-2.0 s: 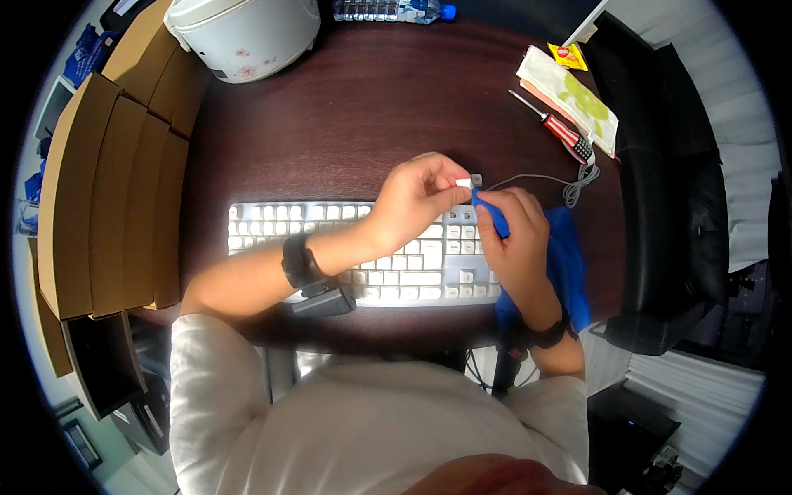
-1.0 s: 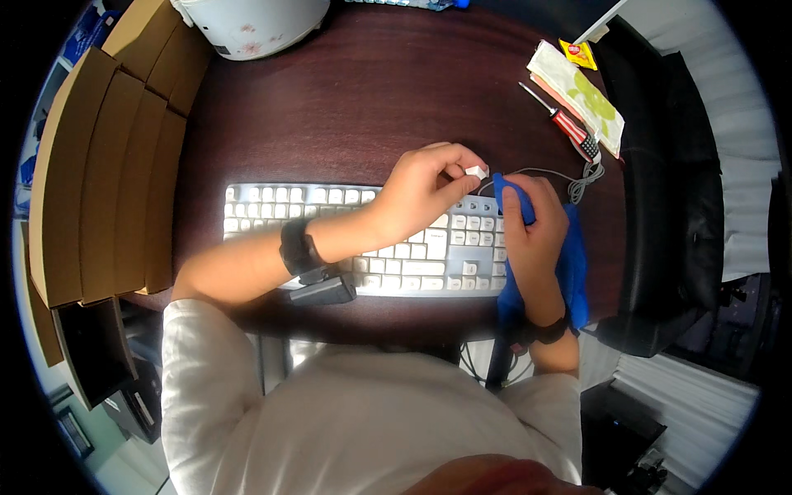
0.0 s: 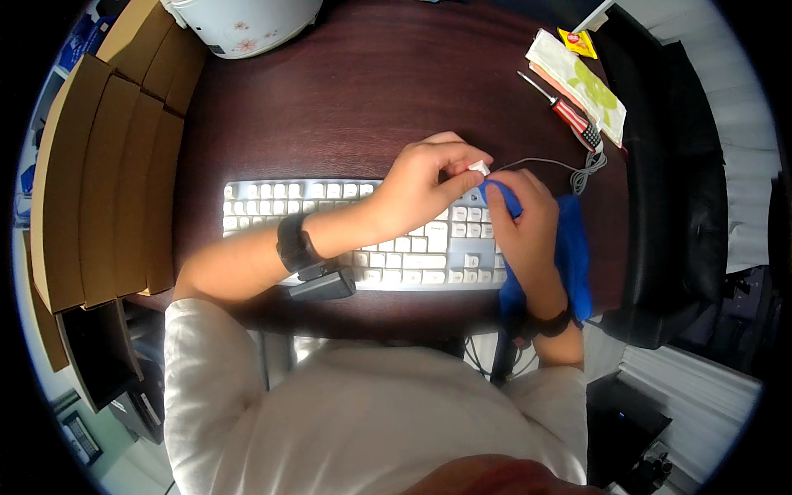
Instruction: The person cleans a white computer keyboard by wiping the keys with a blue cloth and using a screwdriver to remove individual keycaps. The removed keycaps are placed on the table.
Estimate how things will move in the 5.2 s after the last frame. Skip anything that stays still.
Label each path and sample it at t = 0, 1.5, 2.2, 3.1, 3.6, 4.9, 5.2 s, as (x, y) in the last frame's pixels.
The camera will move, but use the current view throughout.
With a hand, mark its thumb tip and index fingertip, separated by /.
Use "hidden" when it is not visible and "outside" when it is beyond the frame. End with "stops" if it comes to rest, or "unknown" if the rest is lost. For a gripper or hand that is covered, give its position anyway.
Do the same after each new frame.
white keycap: (479, 168) hidden hidden hidden hidden (460, 196) (460, 196)
left hand: (478, 179)/(484, 165) (459, 196)/(452, 190) (456, 192)/(447, 189) (458, 192)/(448, 185) (459, 191)/(447, 185) (454, 178)/(448, 178) (452, 178)/(447, 177)
right hand: (493, 186)/(494, 178) (505, 175)/(508, 164) (508, 176)/(510, 167) (505, 175)/(506, 165) (499, 174)/(500, 166) (478, 193)/(480, 185) (471, 205)/(474, 200)

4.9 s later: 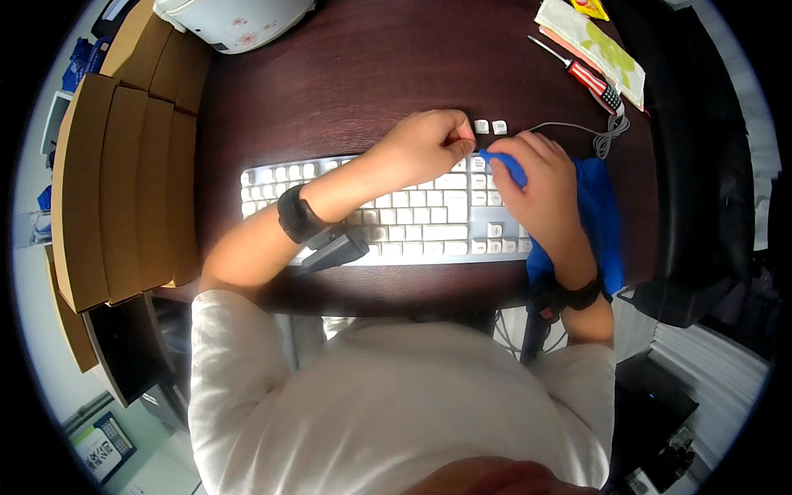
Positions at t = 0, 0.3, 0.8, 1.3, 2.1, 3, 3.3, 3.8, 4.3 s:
blue cloth: (596, 220) (594, 218) (563, 230) (577, 228) (577, 228) (577, 228) (562, 239) (558, 232) (609, 224)
left hand: (470, 147)/(465, 147) (469, 147)/(464, 146) (472, 144)/(467, 143) (468, 145)/(465, 146) (475, 147)/(468, 145) (468, 137)/(462, 127) (472, 135)/(480, 124) stops
right hand: (496, 160)/(497, 151) (490, 173)/(493, 167) (557, 144)/(553, 124) unknown

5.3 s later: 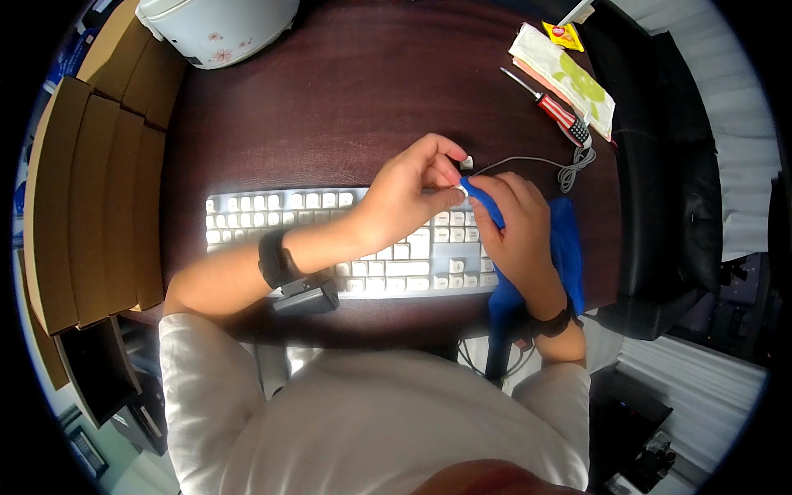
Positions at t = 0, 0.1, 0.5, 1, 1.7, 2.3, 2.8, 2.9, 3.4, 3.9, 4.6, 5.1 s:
left hand: (459, 197)/(465, 160) (457, 194)/(461, 158) (458, 197)/(465, 172) (459, 185)/(466, 169) (461, 185)/(469, 174) (461, 180)/(468, 168) (462, 179)/(472, 171) (462, 179)/(472, 171) (465, 182)/(476, 171) (466, 189)/(471, 181) (467, 184)/(471, 175) (462, 184)/(471, 172)
right hand: (476, 202)/(476, 182) (477, 204)/(476, 185) (481, 198)/(482, 179) (480, 206)/(478, 190) (474, 201)/(482, 186) (492, 196)/(500, 185) (472, 210)/(476, 196) (483, 201)/(490, 188) (470, 208)/(472, 195) (483, 197)/(490, 185) (493, 195)/(500, 183) (482, 201)/(486, 189)

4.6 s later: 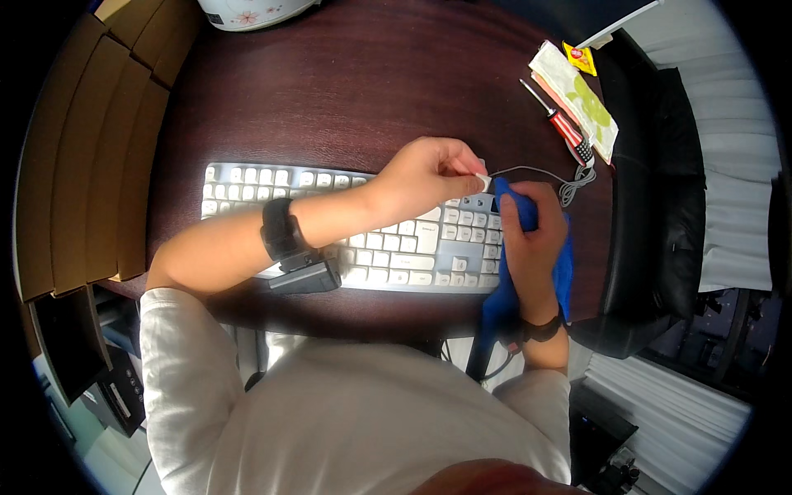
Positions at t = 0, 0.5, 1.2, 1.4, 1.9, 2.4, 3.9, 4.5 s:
blue cloth: (562, 266) (562, 264) (560, 265) (562, 266) (561, 266) (560, 264) (512, 269) (522, 285)
white keycap: (483, 182) (479, 179) (481, 176) (481, 180) (478, 186) (481, 189) (466, 179) hidden
left hand: (478, 185)/(482, 178) (474, 185)/(484, 174) (477, 184)/(486, 174) (478, 193)/(487, 180) (476, 200)/(491, 179) (479, 203)/(489, 179) (468, 184)/(478, 176) (464, 191)/(465, 183)
right hand: (502, 199)/(510, 189) (490, 204)/(496, 193) (484, 208)/(489, 196) (496, 203)/(504, 193) (494, 207)/(503, 196) (491, 202)/(498, 192) (512, 191)/(517, 181) (511, 183)/(519, 172)

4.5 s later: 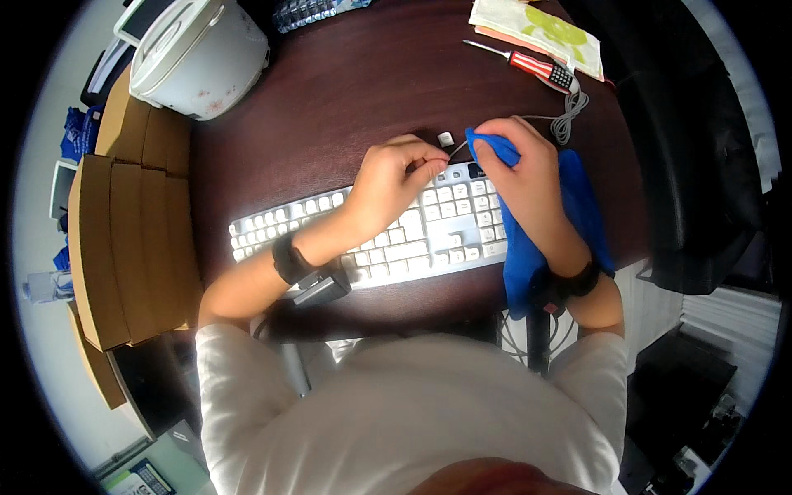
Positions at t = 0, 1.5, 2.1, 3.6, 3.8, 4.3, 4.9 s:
left hand: (443, 171)/(443, 163) (440, 172)/(425, 169) (441, 170)/(420, 169) (443, 190)/(438, 169) (441, 186)/(435, 167) (445, 188)/(432, 168) (446, 185)/(437, 170)

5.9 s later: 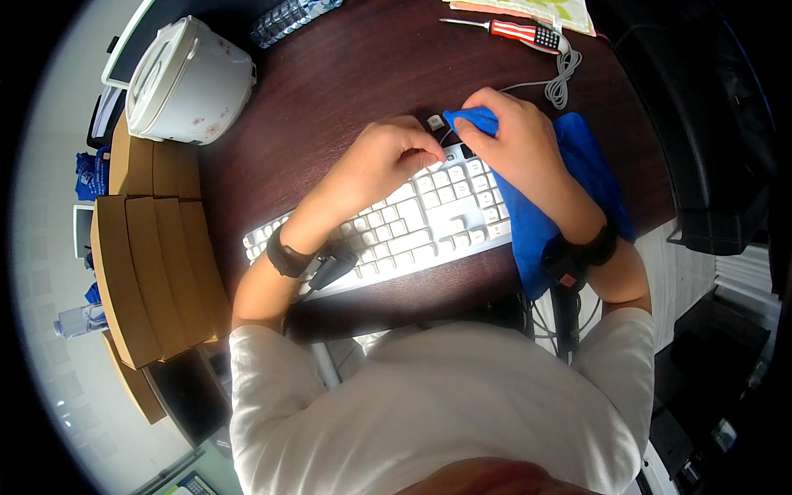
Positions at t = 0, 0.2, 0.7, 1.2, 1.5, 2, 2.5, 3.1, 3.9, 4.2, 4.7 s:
white keycap: (434, 121) (434, 121) (434, 121) (434, 121) (434, 121) (434, 121) (434, 121) (433, 120) (435, 140) (442, 144) (431, 128)
left hand: (436, 161)/(443, 150) (443, 160)/(449, 147) (442, 162)/(440, 153) (442, 159)/(437, 155) (444, 162)/(438, 159) (444, 156)/(428, 157) (430, 139)/(418, 142) (434, 130)/(425, 113) (445, 149)/(439, 138) (450, 151)/(444, 141) (437, 138)/(445, 117)
right hand: (459, 122)/(471, 116) (458, 122)/(472, 117) (458, 122)/(471, 117) (457, 123)/(471, 115) (458, 122)/(471, 115) (458, 121)/(471, 115) (460, 121)/(474, 115) (466, 111)/(477, 104) (455, 141)/(454, 128) (460, 139)/(458, 127) (467, 128)/(465, 119)

